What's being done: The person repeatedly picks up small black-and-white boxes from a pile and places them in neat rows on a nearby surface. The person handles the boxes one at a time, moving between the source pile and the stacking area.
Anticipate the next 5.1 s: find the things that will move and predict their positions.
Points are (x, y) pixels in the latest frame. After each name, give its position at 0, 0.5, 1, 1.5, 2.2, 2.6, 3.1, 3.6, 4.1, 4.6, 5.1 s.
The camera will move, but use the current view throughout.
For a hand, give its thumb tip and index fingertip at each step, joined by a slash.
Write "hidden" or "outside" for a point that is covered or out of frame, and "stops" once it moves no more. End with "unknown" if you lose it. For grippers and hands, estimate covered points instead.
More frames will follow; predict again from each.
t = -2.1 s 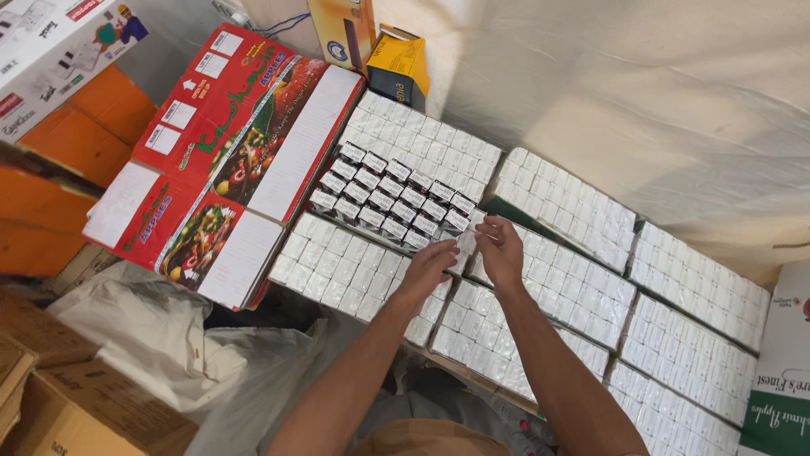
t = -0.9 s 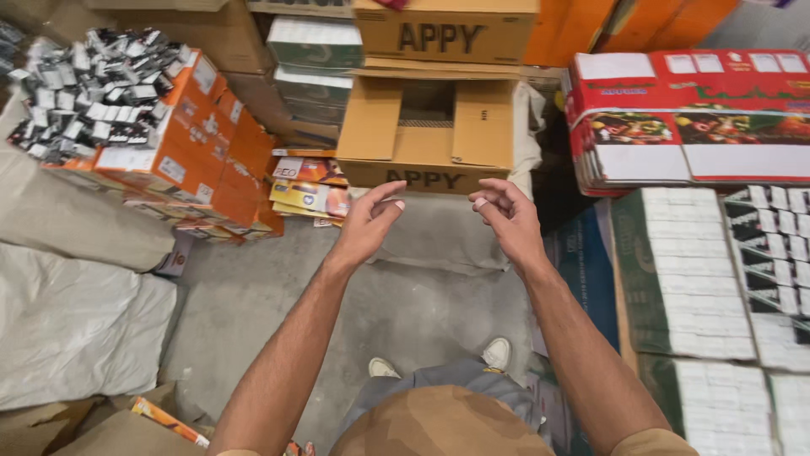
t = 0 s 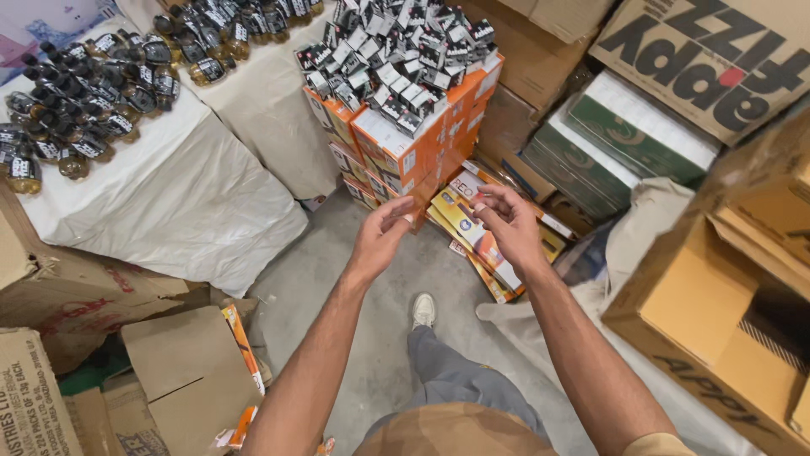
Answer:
small black-and-white Appy carton: hidden (425, 104) (425, 104) (425, 104) (483, 99) (599, 242) outside outside outside outside outside
left hand: (410, 217)/(412, 194) (388, 136)/(389, 119) (404, 111)/(410, 103) (411, 118)/(416, 114) (472, 91)/(481, 83) (592, 226)/(608, 226) outside outside outside outside outside
right hand: (476, 206)/(479, 185) (441, 106)/(441, 92) (421, 92)/(431, 82) (416, 94)/(432, 85) (481, 73)/(497, 79) (594, 225)/(623, 225) outside outside outside outside outside

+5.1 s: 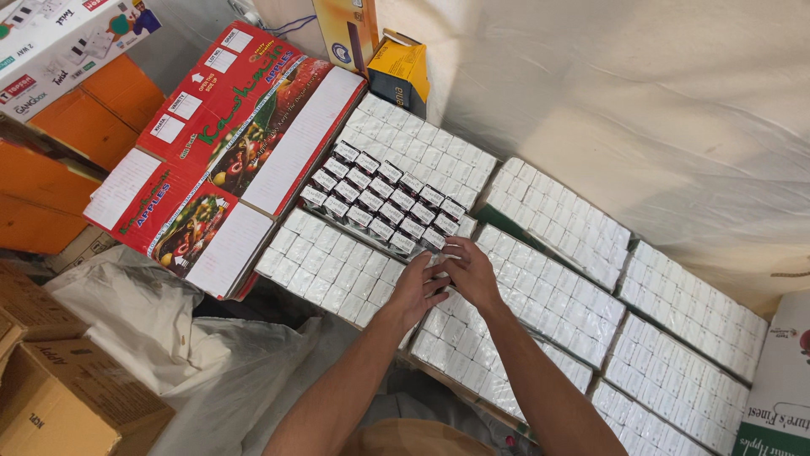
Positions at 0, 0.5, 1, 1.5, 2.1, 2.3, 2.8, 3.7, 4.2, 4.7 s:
left hand: (428, 254)/(431, 254) (412, 247)/(418, 227) (318, 347)/(298, 295) outside outside outside outside outside outside outside
right hand: (445, 263)/(446, 238) (453, 238)/(450, 216) (347, 334)/(353, 279) outside outside outside outside outside outside outside

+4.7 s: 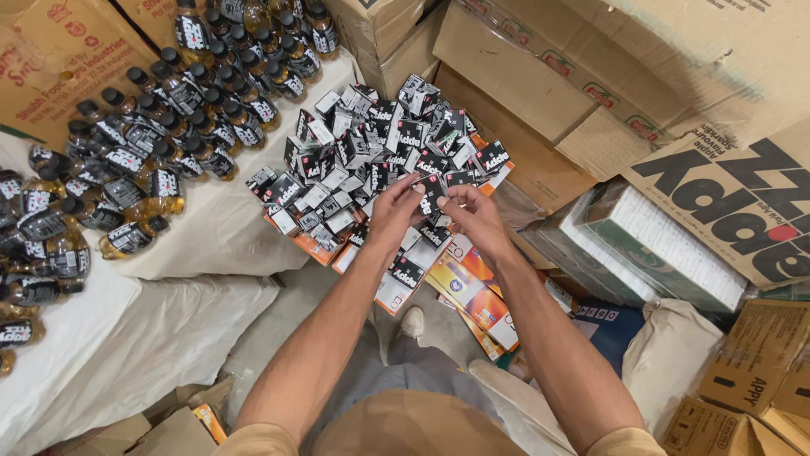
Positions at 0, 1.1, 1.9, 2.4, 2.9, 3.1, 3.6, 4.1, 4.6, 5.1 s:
small black-and-white Appy carton: (430, 196) outside outside outside outside outside outside outside outside outside
left hand: (419, 190)/(415, 180) outside/(540, 454) outside outside outside outside outside outside outside outside
right hand: (438, 200)/(447, 194) outside outside outside outside outside outside outside outside outside

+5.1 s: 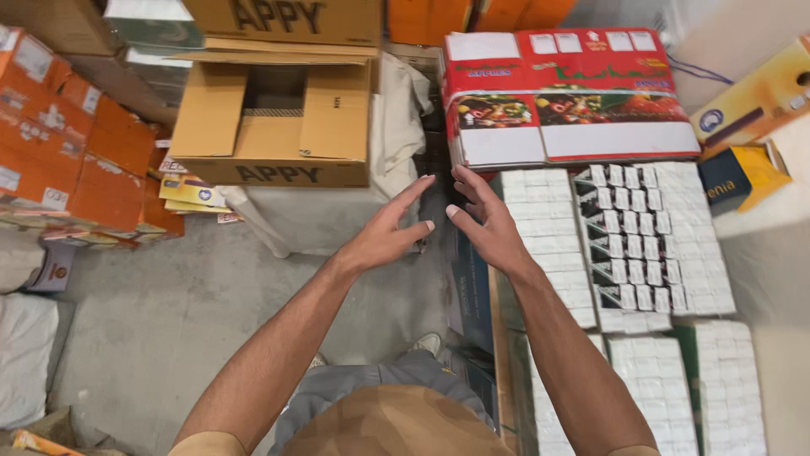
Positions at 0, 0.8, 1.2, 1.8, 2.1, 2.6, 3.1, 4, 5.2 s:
left hand: (434, 230)/(437, 179) outside outside outside outside outside outside outside outside
right hand: (450, 207)/(458, 164) outside outside outside outside outside outside outside outside

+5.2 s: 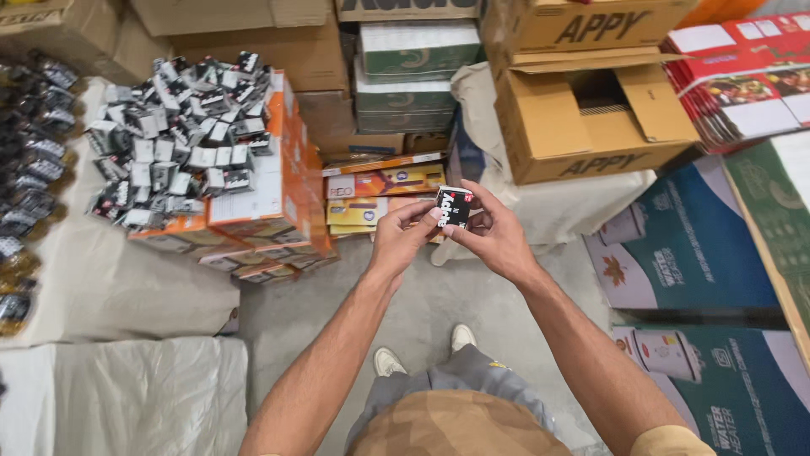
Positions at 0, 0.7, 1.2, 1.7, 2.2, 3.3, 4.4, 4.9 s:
small black-and-white Appy carton: (453, 206) outside outside outside outside outside hidden hidden
left hand: (441, 210)/(437, 202) (781, 252)/(786, 265) outside outside outside outside (611, 194)/(590, 175) (439, 209)/(407, 193)
right hand: (447, 231)/(466, 183) outside outside outside outside outside (625, 177)/(605, 156) (455, 185)/(430, 161)

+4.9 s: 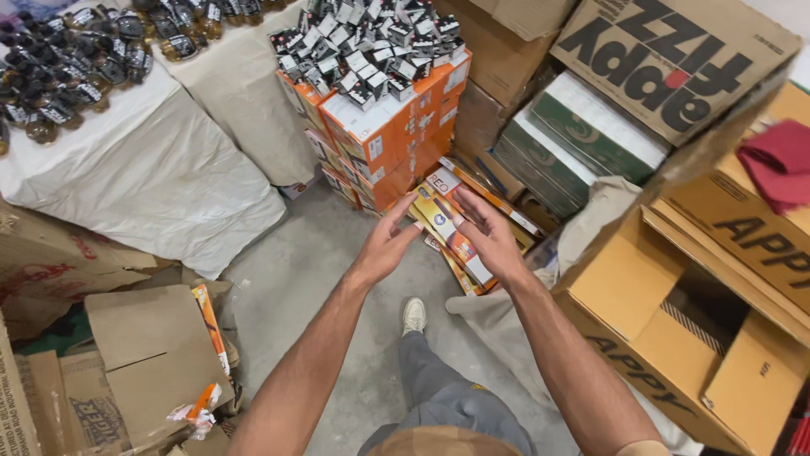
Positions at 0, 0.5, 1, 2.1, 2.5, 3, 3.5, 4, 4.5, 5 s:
small black-and-white Appy carton: hidden (396, 83) (396, 83) (382, 71) (401, 78) (418, 129) (482, 252) outside outside outside
left hand: (421, 226)/(417, 193) (352, 125)/(347, 103) (346, 85)/(346, 75) (372, 65)/(374, 67) (389, 70)/(387, 54) (406, 125)/(408, 116) (469, 219)/(484, 241) outside outside outside
right hand: (454, 223)/(458, 189) (399, 110)/(401, 83) (374, 82)/(383, 66) (372, 72)/(388, 61) (396, 74)/(412, 66) (399, 131)/(418, 109) (449, 266)/(502, 235) outside outside outside

